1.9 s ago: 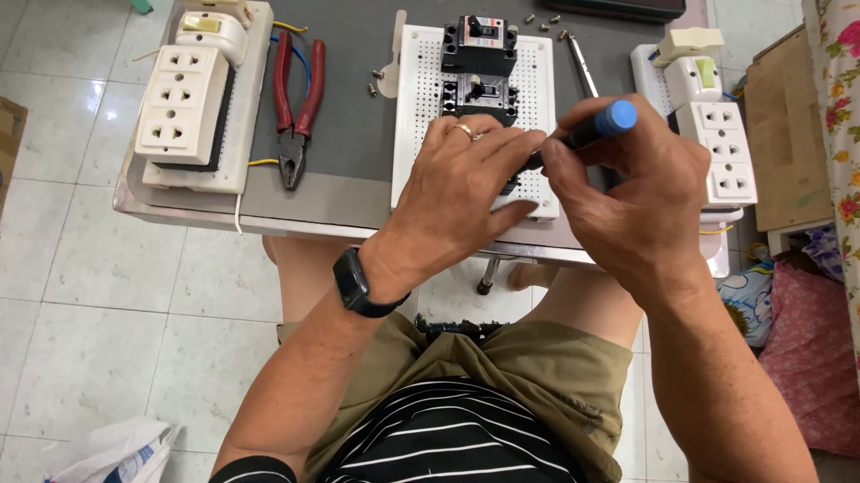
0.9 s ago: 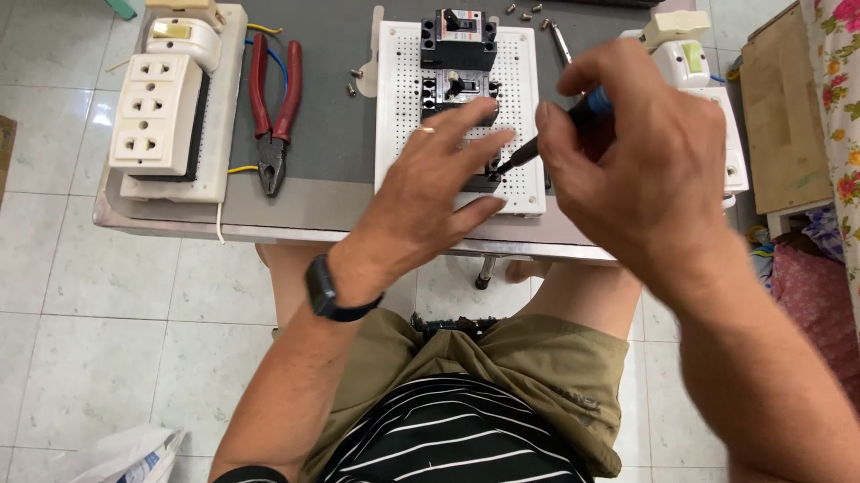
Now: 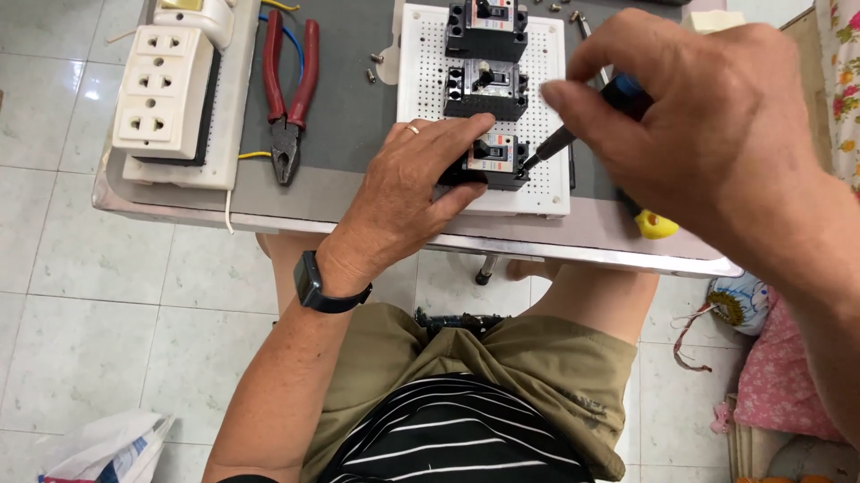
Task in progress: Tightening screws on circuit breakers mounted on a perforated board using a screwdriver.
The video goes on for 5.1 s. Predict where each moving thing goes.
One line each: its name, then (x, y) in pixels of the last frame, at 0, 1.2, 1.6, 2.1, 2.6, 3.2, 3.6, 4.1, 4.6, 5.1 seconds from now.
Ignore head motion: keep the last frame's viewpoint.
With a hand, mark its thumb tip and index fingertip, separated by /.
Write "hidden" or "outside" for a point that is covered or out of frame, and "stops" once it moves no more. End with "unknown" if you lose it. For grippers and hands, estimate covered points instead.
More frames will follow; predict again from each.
black screwdriver with blue cap: (585, 118) (580, 121) (586, 122) (568, 127) (578, 109) (582, 115) stops
right hand: (552, 83)/(586, 87) (549, 98)/(578, 57) (563, 87)/(572, 65) (571, 139)/(523, 103) (544, 116)/(567, 55) (557, 135)/(518, 72) (538, 136)/(553, 52) (570, 111)/(545, 54) (589, 128)/(534, 49) (553, 127)/(532, 61)

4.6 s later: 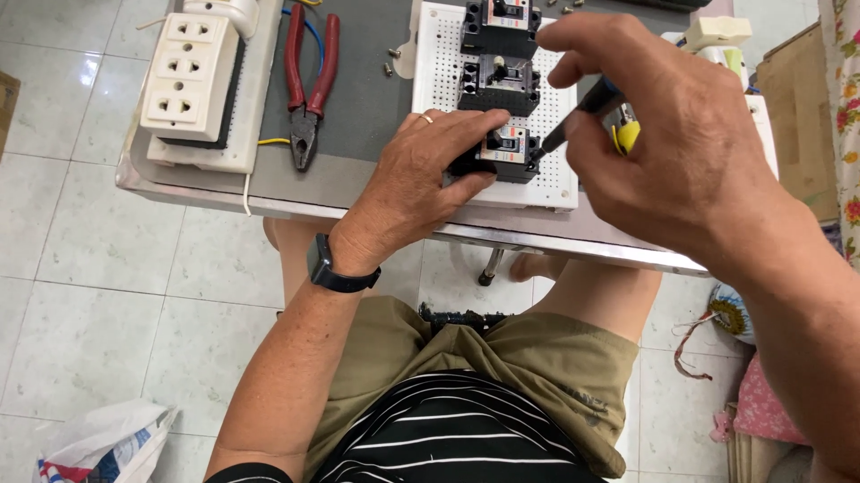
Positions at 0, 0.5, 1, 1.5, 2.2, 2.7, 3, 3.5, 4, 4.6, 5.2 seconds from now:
black screwdriver with blue cap: (586, 109) (587, 107) (600, 106) (593, 104) (630, 97) (736, 83) (779, 102) (782, 98) (555, 79) (504, 70) (514, 67)
small metal screw: hidden hidden (535, 164) (538, 161) (555, 151) hidden hidden hidden hidden hidden hidden
left hand: (491, 178)/(504, 113) (491, 178)/(503, 114) (491, 177)/(503, 114) (492, 176)/(506, 114) (495, 180)/(503, 108) (615, 138)/(599, 134) (580, 128)/(586, 139) (507, 147)/(502, 69) (476, 179)/(466, 135) stops
right hand: (598, 117)/(549, 39) (564, 116)/(546, 52) (579, 99)/(584, 25) (587, 107)/(564, 28) (626, 80)/(636, 64) (731, 75)/(741, 69) (792, 85)/(806, 90) (850, 37)/outside (548, 40)/outside (504, 37)/outside (488, 42)/(500, 20)

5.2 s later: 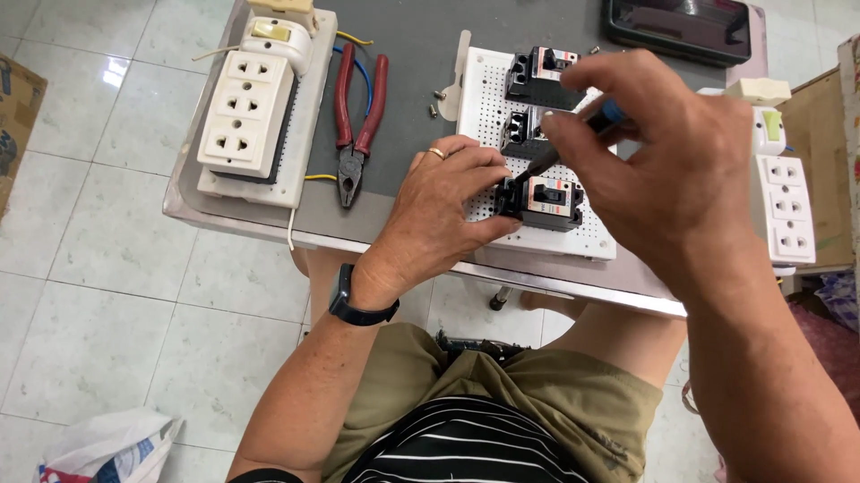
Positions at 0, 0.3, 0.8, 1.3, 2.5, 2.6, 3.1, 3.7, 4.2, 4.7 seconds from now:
black screwdriver with blue cap: (575, 136) (559, 136) (541, 139) hidden (542, 136) (539, 140) (550, 138) hidden hidden (575, 141)
left hand: (519, 224)/(507, 186) (523, 222)/(509, 194) (523, 207)/(527, 164) (511, 201)/(516, 163) (514, 222)/(494, 197) (515, 224)/(496, 195) (516, 224)/(502, 190) (528, 226)/(518, 186) (516, 225)/(511, 182) (521, 230)/(520, 189)
right hand: (550, 110)/(566, 92) (561, 75)/(553, 51) (493, 122)/(441, 90) (535, 74)/(493, 95) (534, 104)/(536, 92) (556, 102)/(547, 90) (537, 85)/(550, 95) (568, 132)/(556, 102) (576, 111)/(573, 91) (554, 129)/(548, 97)

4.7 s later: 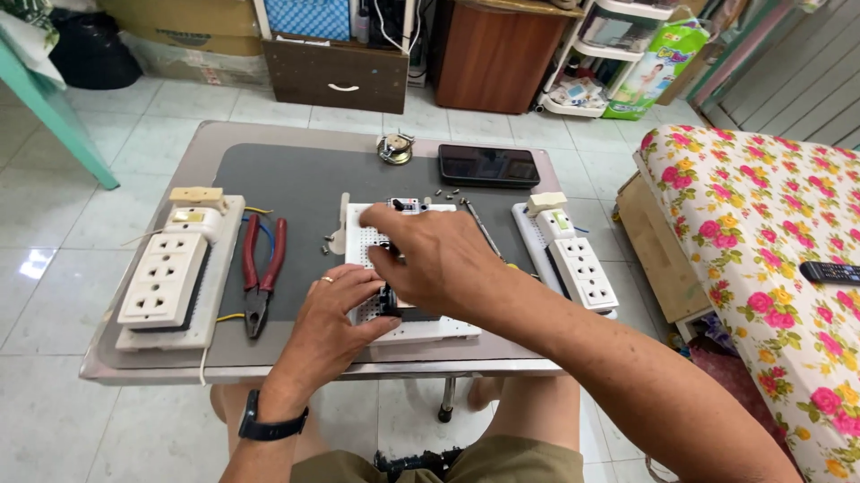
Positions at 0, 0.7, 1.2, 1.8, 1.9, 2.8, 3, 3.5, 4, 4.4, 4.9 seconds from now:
black screwdriver with blue cap: (394, 254) (398, 257) (387, 252) (388, 257) (387, 257) (390, 254) (387, 255) (391, 249) (363, 257) (378, 266) (376, 255)
right hand: (377, 249)/(369, 231) (381, 239)/(381, 218) (384, 243)/(354, 215) (376, 232)/(370, 224) (405, 248)/(364, 228) (359, 230)/(377, 227) (378, 233)/(360, 223) (376, 222)/(373, 218) (367, 241)/(337, 222) (368, 243)/(353, 231) (372, 243)/(352, 223)

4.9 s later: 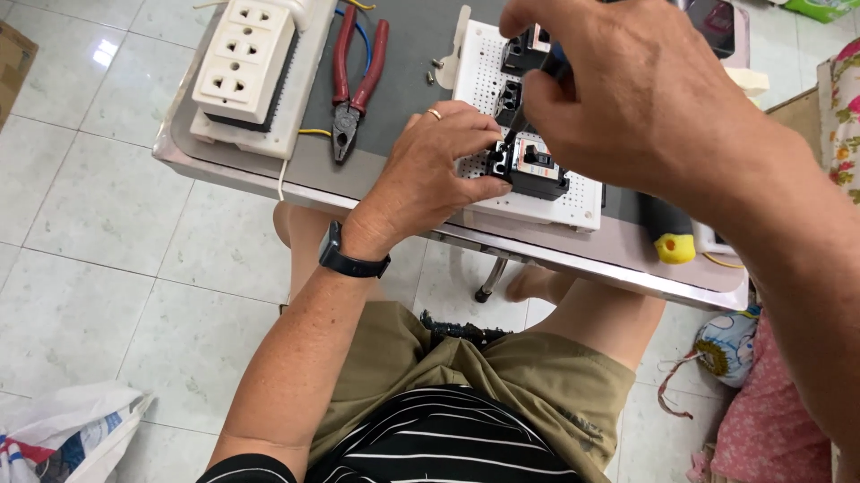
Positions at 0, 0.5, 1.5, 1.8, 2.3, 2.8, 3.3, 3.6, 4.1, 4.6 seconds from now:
black screwdriver with blue cap: (536, 89) (538, 95) (527, 100) (533, 96) (500, 106) (538, 88) (545, 84) (545, 83) (542, 85) (539, 86)
left hand: (506, 189)/(494, 158) (506, 190)/(496, 156) (504, 190)/(502, 141) (505, 191)/(505, 139) (505, 188)/(497, 149) (505, 188)/(505, 140) stops
right hand: (539, 68)/(518, 30) (544, 60)/(524, 30) (540, 61)/(506, 28) (518, 28)/(507, 60) outside/(516, 27) (547, 49)/(541, 11) (574, 77)/(510, 22) (563, 77)/(509, 22) unknown

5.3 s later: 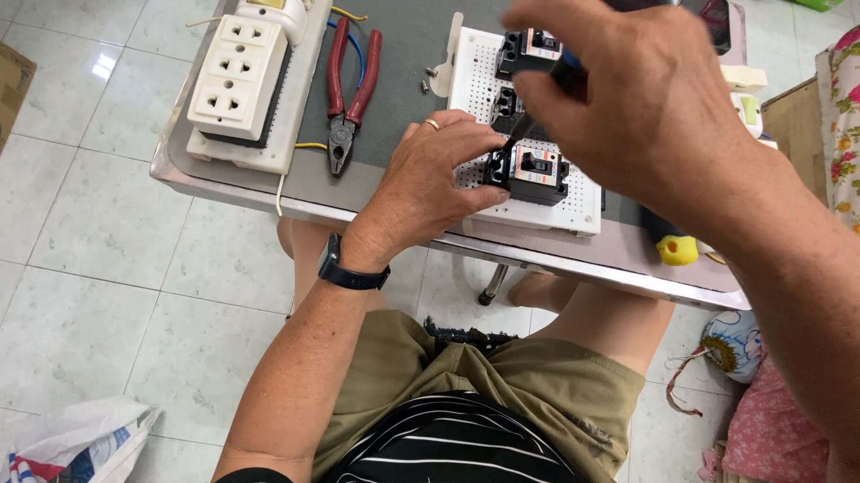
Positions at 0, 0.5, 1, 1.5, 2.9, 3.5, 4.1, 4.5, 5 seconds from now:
black screwdriver with blue cap: (543, 97) (546, 82) (559, 76) (552, 85) (549, 91) (553, 90) (609, 68) (744, 93) (776, 112)
small metal screw: hidden hidden (507, 148) (506, 153) (505, 155) (506, 154) (536, 130) (662, 147) hidden
left hand: (503, 195)/(505, 147) (504, 195)/(503, 148) (504, 193)/(505, 145) (503, 192)/(506, 147) (502, 195)/(503, 147) (503, 194)/(504, 148) (507, 194)/(511, 147) (657, 182)/(664, 139) (607, 143)/(611, 151)
right hand: (538, 70)/(514, 19) (561, 67)/outside (582, 47)/(608, 66) (572, 74)/(529, 5) (518, 87)/(526, 19) (569, 89)/(527, 9) (637, 43)/(626, 34) (792, 66)/(811, 73) (796, 114)/(795, 38)

